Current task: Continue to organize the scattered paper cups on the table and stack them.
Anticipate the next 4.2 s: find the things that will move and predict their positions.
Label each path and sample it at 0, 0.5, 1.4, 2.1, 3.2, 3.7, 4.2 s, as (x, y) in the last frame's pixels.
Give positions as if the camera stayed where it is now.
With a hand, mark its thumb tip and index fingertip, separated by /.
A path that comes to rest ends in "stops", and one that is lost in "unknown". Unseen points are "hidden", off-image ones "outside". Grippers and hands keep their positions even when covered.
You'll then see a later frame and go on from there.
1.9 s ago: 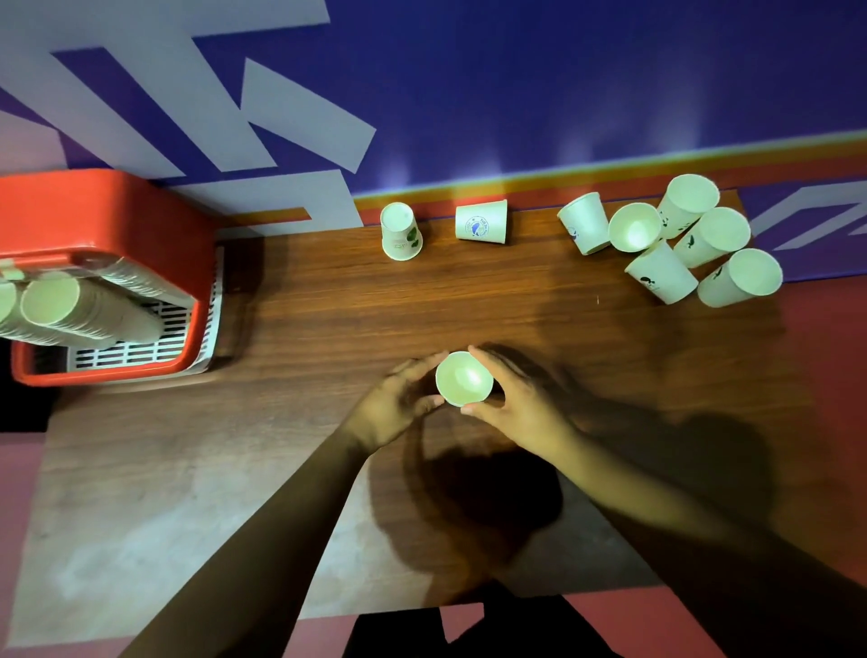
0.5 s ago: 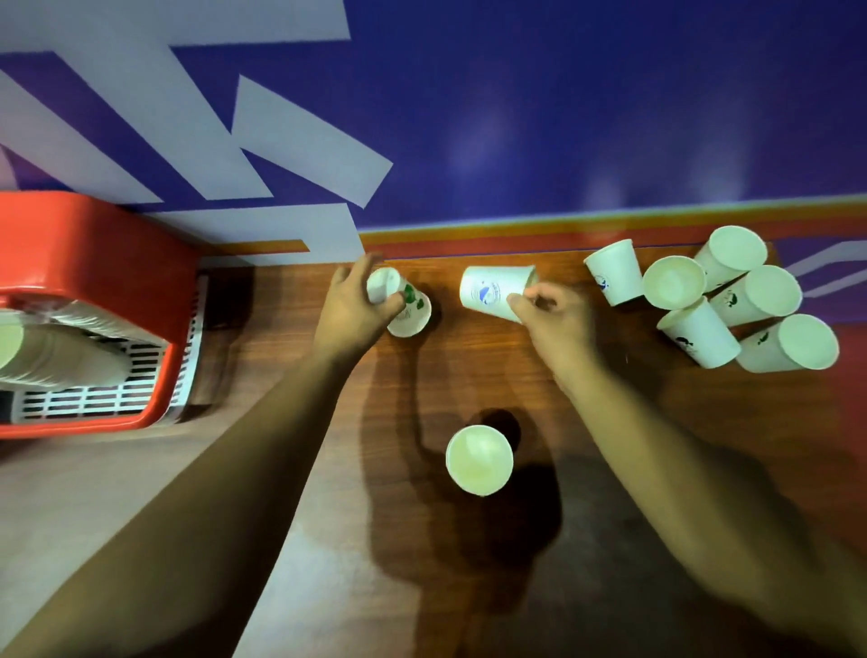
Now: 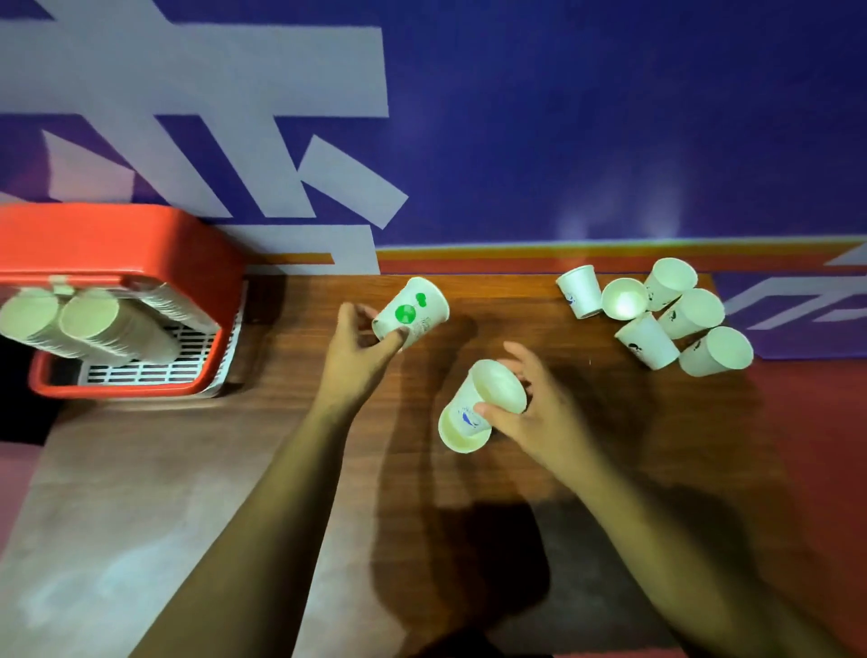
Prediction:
paper cup with green logo: (412, 311) (445, 387) (458, 433) hidden hidden hidden hidden
paper cup with blue logo: (485, 396) (463, 439) hidden hidden hidden hidden hidden
paper cup with dark print: (625, 298) (625, 298) (625, 298) (625, 298) (652, 344) (584, 356) (469, 420)
paper cup with dark print: (717, 351) (717, 351) (717, 351) (717, 351) (695, 372) (679, 390) (571, 414)
left hand: (403, 331)/(378, 325) (432, 412)/(413, 368) (448, 458)/(451, 405) (566, 394)/(556, 373) (644, 361)/(630, 367) (580, 369)/(566, 375) (484, 439)/(467, 380)
right hand: (475, 412)/(503, 344) (492, 370)/(496, 358) (463, 466)/(482, 415) (680, 433)/(697, 421) (692, 390)/(691, 387) (673, 400)/(674, 394) (569, 428)/(601, 378)

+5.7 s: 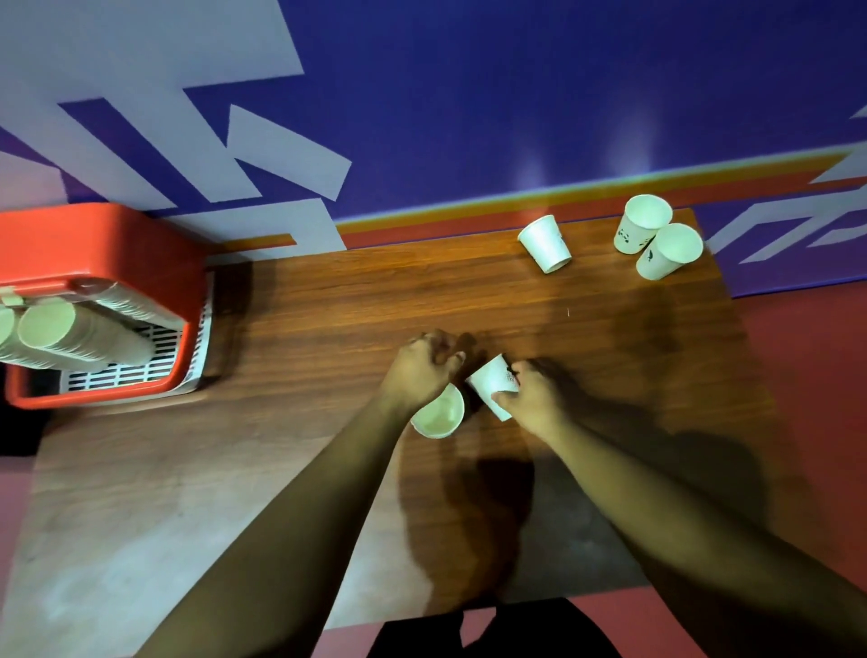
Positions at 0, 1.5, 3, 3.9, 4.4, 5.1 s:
stack of white paper cups: (438, 411) (438, 411) (501, 393) (600, 337) (621, 329) (584, 324)
paper cup with blue logo: (545, 243) (501, 327) hidden hidden hidden hidden
paper cup with dark print: (494, 387) (414, 366) hidden hidden hidden hidden
paper cup with dark print: (669, 251) (669, 251) (669, 251) (662, 273) (636, 287) hidden
left hand: (461, 355)/(454, 348) (437, 383)/(408, 341) (512, 390)/(497, 361) (635, 332)/(610, 306) (659, 328)/(633, 297) (619, 316)/(588, 298)
right hand: (494, 396)/(512, 376) (498, 346)/(514, 286) (557, 349)/(551, 338) (695, 262)/(690, 263) (679, 285)/(660, 278) (646, 250)/(639, 243)

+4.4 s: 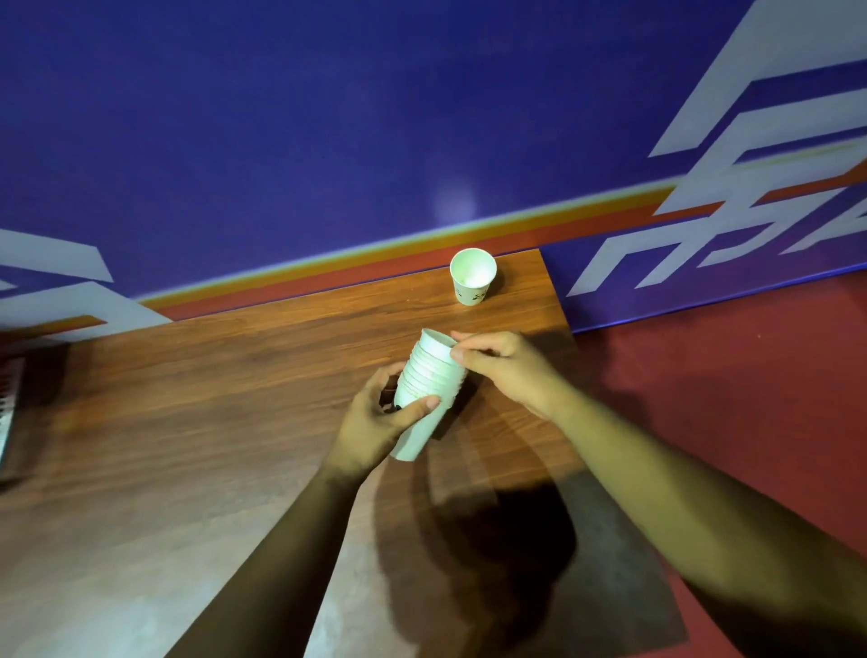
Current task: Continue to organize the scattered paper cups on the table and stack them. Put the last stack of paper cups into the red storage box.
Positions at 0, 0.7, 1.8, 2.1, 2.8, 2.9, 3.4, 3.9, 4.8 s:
stack of white paper cups: (427, 397) (387, 392) outside outside outside outside outside outside outside
left hand: (436, 405)/(419, 367) (398, 392)/(379, 369) outside outside outside outside outside outside outside
right hand: (455, 355)/(446, 345) (471, 302)/(467, 294) outside/(5, 498) outside outside outside outside outside outside

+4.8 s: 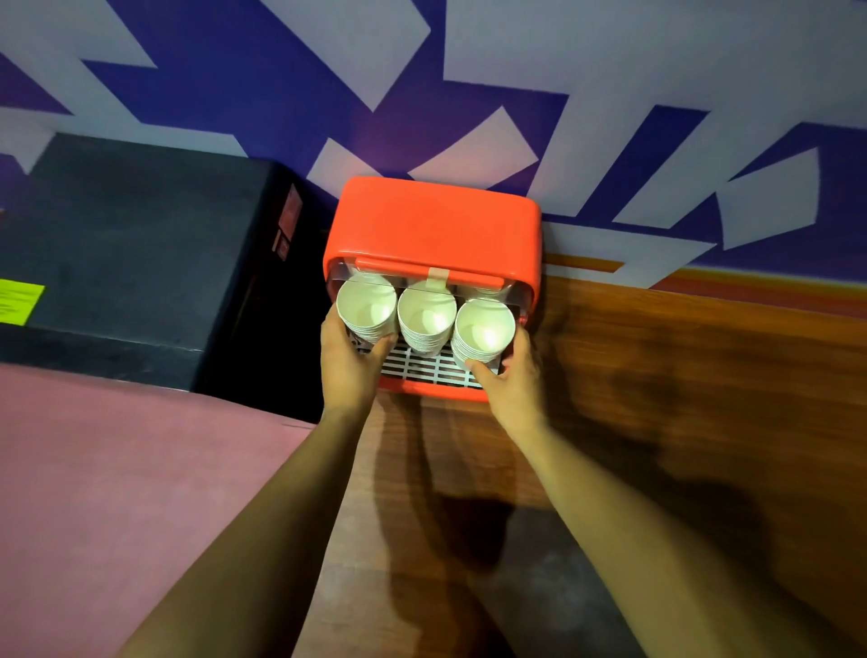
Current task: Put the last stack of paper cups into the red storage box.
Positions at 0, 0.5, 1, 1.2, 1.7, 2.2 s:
clear storage box lid with red handle: (432, 277) (432, 277) (432, 277) (430, 275) (426, 328) (426, 340)
left hand: (398, 335)/(358, 293) (390, 348)/(357, 310) (322, 325)/(328, 322) (331, 300)/(309, 270) (354, 338)/(326, 304) (358, 362)/(326, 315)
right hand: (465, 365)/(505, 322) (499, 360)/(531, 333) (422, 363)/(440, 311) (444, 315)/(471, 264) (449, 375)/(462, 369) (470, 366)/(526, 344)

